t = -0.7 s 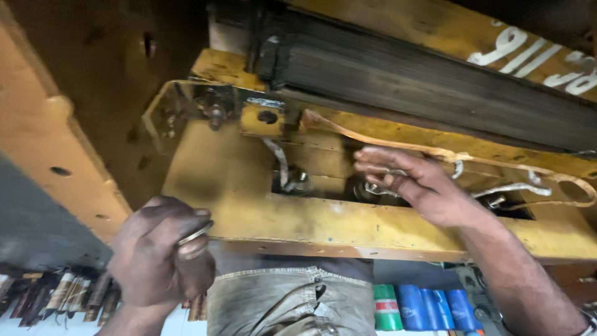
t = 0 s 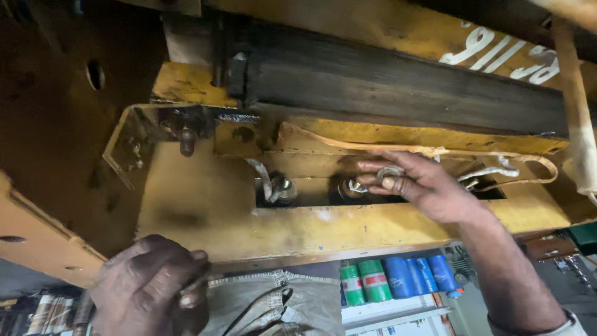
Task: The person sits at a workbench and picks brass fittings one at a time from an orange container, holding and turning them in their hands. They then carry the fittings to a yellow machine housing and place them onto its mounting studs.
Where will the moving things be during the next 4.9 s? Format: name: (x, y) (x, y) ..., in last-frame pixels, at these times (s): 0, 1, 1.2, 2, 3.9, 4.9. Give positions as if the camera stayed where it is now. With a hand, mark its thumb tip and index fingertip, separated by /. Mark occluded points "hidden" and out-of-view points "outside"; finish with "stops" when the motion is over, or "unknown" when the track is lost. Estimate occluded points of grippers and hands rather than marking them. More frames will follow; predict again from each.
bunch of brass washers and nuts: (196, 283) (215, 288) (213, 283) hidden (321, 226) (423, 278)
brass washer: (390, 173) (354, 190) (357, 186) (409, 184) (423, 197) hidden
left hand: (203, 260)/(198, 257) (220, 286)/(216, 261) (213, 276)/(207, 263) (179, 232)/(174, 223) (302, 236)/(305, 218) (408, 254)/(449, 256)
right hand: (390, 181)/(374, 155) (367, 194)/(358, 186) (370, 188)/(356, 177) (427, 190)/(415, 179) (444, 232)/(449, 222) (407, 294)/(457, 297)

